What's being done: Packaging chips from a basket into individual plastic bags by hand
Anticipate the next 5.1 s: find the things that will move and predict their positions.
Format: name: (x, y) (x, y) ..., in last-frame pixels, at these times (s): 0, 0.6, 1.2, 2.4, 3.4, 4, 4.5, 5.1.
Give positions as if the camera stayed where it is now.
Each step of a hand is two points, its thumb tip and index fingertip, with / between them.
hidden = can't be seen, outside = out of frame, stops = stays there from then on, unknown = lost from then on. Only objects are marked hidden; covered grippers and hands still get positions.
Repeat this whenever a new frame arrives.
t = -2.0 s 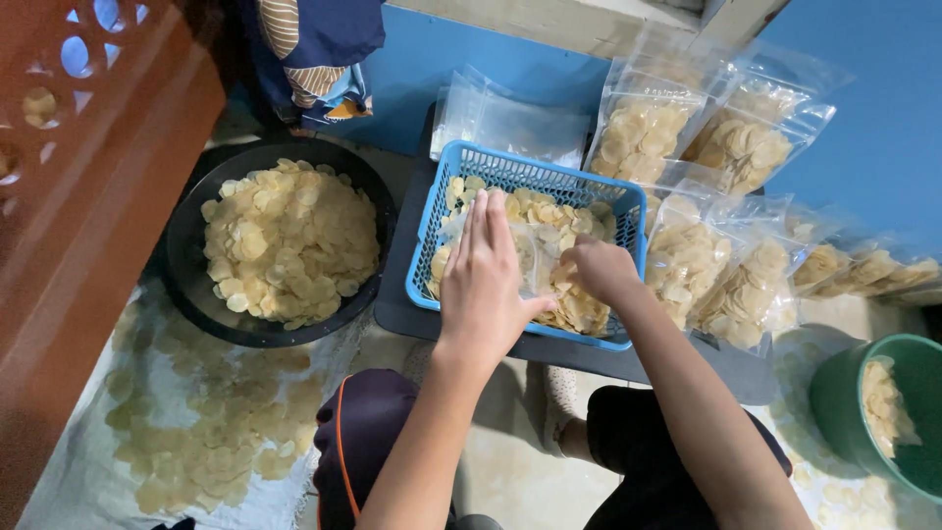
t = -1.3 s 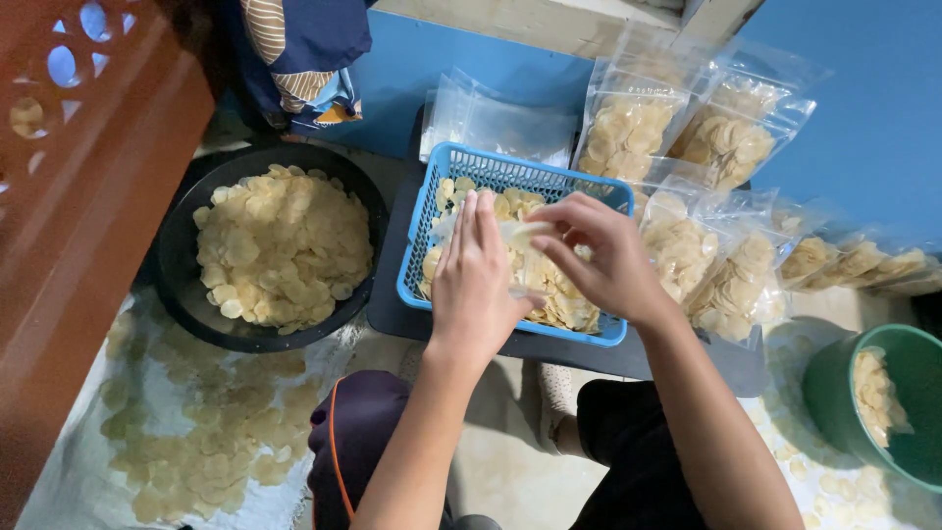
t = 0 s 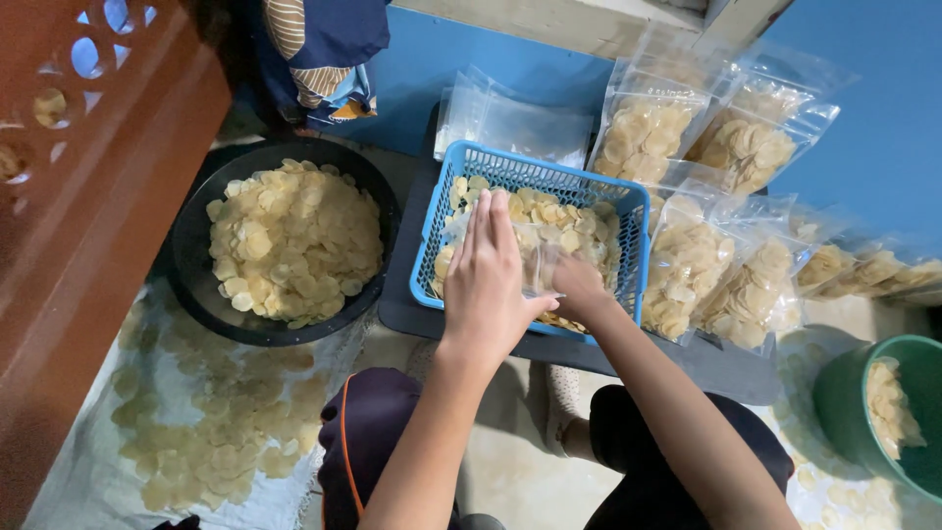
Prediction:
right hand: (543, 290)/(546, 281) (577, 252)/(574, 250) (554, 288)/(562, 273) (545, 268)/(544, 259) (517, 279)/(517, 277) (532, 260)/(524, 256) (567, 269)/(555, 250) (560, 267)/(558, 255)

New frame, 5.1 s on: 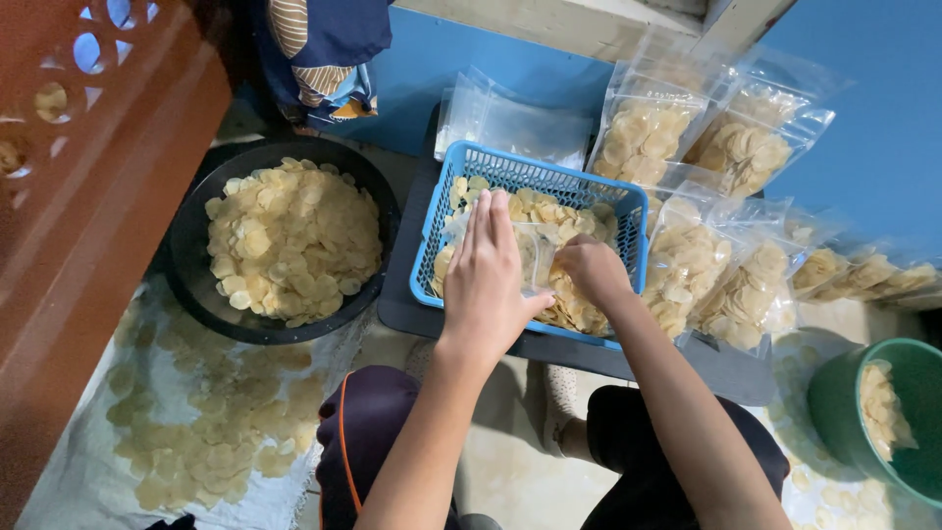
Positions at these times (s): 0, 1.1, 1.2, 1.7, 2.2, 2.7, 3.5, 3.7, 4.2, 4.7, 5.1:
right hand: (558, 265)/(556, 253) (599, 200)/(595, 191) (599, 236)/(589, 230) (588, 283)/(587, 282) (566, 295)/(556, 281) (580, 269)/(588, 262) (578, 252)/(580, 241) (551, 319)/(556, 295) (598, 255)/(594, 233) (575, 268)/(579, 263) (588, 267)/(578, 259)

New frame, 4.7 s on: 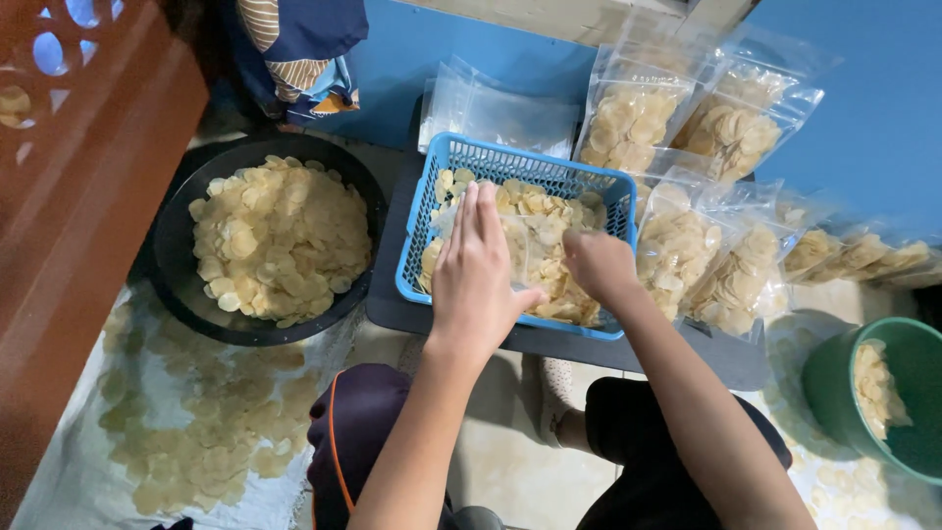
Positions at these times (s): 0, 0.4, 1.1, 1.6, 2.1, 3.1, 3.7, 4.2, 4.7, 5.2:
right hand: (568, 260)/(573, 255) (581, 258)/(571, 251) (597, 196)/(598, 183) (584, 253)/(576, 236) (577, 237)/(580, 228) (556, 206)/(563, 194) (594, 187)/(592, 169) (588, 293)/(576, 274) (573, 274)/(565, 256) (567, 247)/(572, 236)

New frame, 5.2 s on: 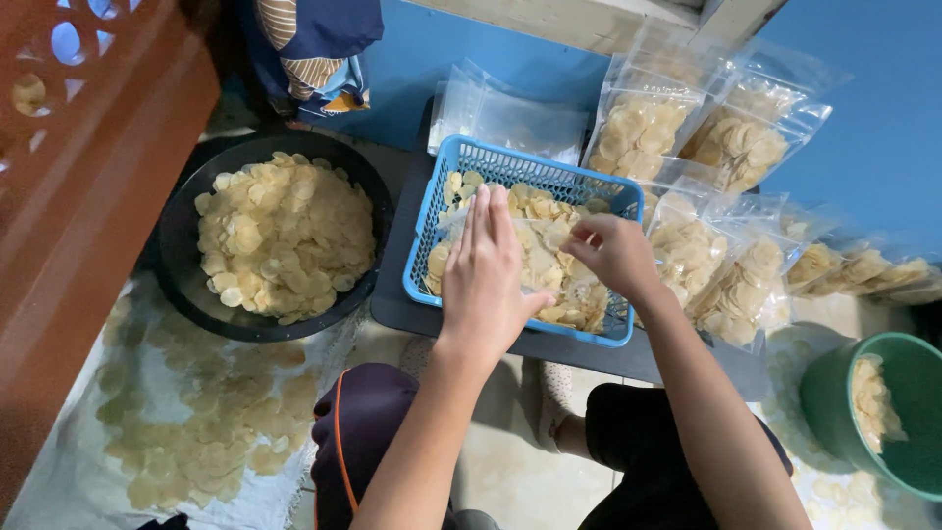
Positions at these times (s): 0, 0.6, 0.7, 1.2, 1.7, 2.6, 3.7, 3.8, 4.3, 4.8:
right hand: (570, 252)/(574, 241) (555, 240)/(554, 218) (582, 212)/(580, 203) (555, 272)/(553, 251) (565, 280)/(571, 262) (566, 290)/(560, 280) (590, 215)/(588, 198) (591, 215)/(585, 203) (551, 290)/(559, 281) (556, 293)/(552, 286)

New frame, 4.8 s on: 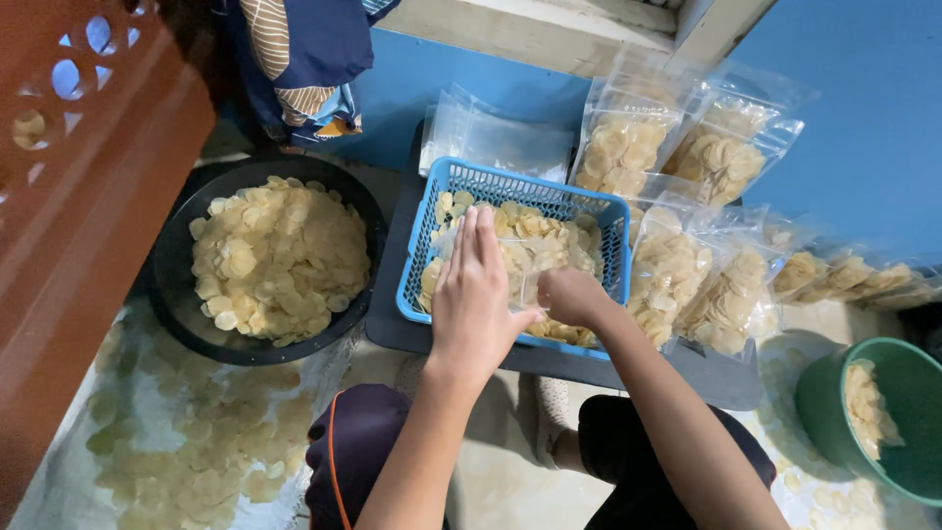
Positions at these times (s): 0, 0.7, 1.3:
right hand: (549, 308)/(545, 301) (531, 314)/(544, 311) (536, 312)/(538, 311)

